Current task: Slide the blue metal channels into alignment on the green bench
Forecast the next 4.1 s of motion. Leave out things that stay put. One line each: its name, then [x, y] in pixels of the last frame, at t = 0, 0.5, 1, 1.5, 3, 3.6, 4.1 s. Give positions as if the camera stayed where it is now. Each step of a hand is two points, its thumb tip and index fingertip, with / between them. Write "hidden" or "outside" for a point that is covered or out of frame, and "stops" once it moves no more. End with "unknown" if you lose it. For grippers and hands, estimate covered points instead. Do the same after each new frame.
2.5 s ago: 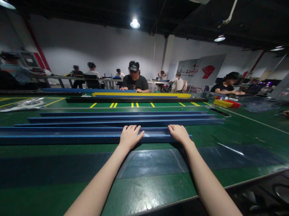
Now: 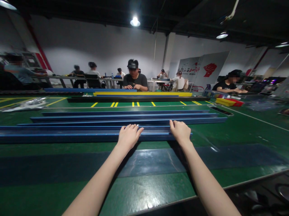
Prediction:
clear plastic film strip: [126, 130] [120, 130] [118, 130] [114, 131] [106, 131] [105, 132] [101, 132]
left hand: [142, 129]/[140, 129] [142, 129]/[139, 128] [148, 135]/[147, 129] [144, 130]/[140, 131] [142, 128]/[136, 131] [148, 135]/[147, 129] [144, 130]/[140, 130]
right hand: [171, 121]/[173, 126] [167, 123]/[170, 129] [159, 127]/[161, 130] [167, 123]/[168, 128] [167, 122]/[170, 128] [160, 126]/[162, 131] [164, 123]/[166, 129]

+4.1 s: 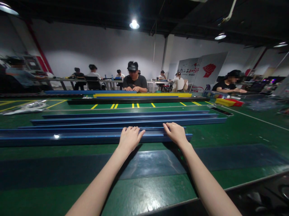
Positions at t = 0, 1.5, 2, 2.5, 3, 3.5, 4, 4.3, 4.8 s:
long blue metal channel: [96, 137] [97, 137] [104, 137] [109, 136] stops
clear plastic film strip: [102, 134] [99, 134] [105, 134] [110, 134] stops
left hand: [144, 131]/[140, 131] [147, 135]/[144, 131] [158, 141]/[156, 134] [173, 140]/[172, 134] [168, 140]/[169, 135] [168, 140]/[168, 134] [167, 139]/[167, 135] [167, 139]/[167, 136] [167, 139]/[166, 137]
right hand: [164, 124]/[166, 130] [161, 127]/[162, 132] [192, 123]/[191, 130] [191, 127]/[190, 135] [189, 128]/[189, 134] [187, 129]/[188, 133] [187, 130]/[188, 133] stops

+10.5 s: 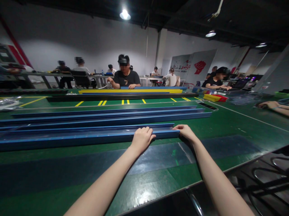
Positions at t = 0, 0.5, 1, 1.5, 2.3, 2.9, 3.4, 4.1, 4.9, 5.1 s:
long blue metal channel: [91, 136] [91, 136] [91, 137] [91, 136] [90, 136] [89, 136] [87, 136] [81, 136] [81, 137] [85, 137]
clear plastic film strip: [91, 134] [91, 134] [91, 134] [91, 134] [90, 134] [89, 134] [87, 134] [81, 133] [81, 134] [85, 134]
right hand: [173, 129]/[173, 131] [173, 129]/[173, 131] [173, 129]/[173, 131] [173, 128]/[173, 131] [174, 127]/[174, 129] [170, 126]/[174, 132] [167, 126]/[171, 131] [148, 127]/[153, 131] [156, 124]/[158, 130] [161, 123]/[163, 130]

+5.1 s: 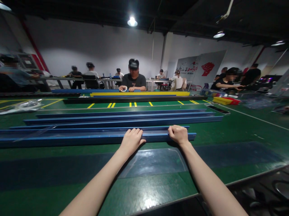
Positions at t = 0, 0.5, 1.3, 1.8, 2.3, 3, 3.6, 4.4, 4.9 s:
long blue metal channel: [98, 137] [99, 137] [100, 136] [100, 137] [101, 137] [100, 137] [104, 136] stops
clear plastic film strip: [98, 134] [99, 134] [100, 133] [100, 134] [101, 134] [100, 134] [104, 133] stops
right hand: [170, 127]/[171, 133] [171, 126]/[173, 133] [171, 127]/[172, 133] [152, 136]/[156, 137] [152, 137]/[156, 137] [154, 136]/[158, 138] [166, 135]/[171, 137] [166, 135]/[170, 137] [155, 137]/[159, 136]

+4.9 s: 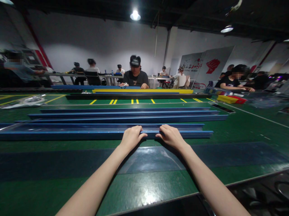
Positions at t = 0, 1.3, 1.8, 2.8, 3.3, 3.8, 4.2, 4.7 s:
long blue metal channel: [107, 132] [111, 131] [111, 132] [111, 132] [114, 131] [116, 132] [116, 131] [118, 132]
clear plastic film strip: [107, 129] [111, 129] [111, 129] [111, 129] [114, 128] [116, 129] [116, 128] [118, 129]
right hand: [157, 135]/[160, 134] [168, 132]/[172, 134] [167, 133]/[172, 133] [158, 133]/[161, 133] [166, 132]/[170, 132] [168, 132]/[172, 133] [156, 133]/[160, 133] [162, 132]/[167, 133]

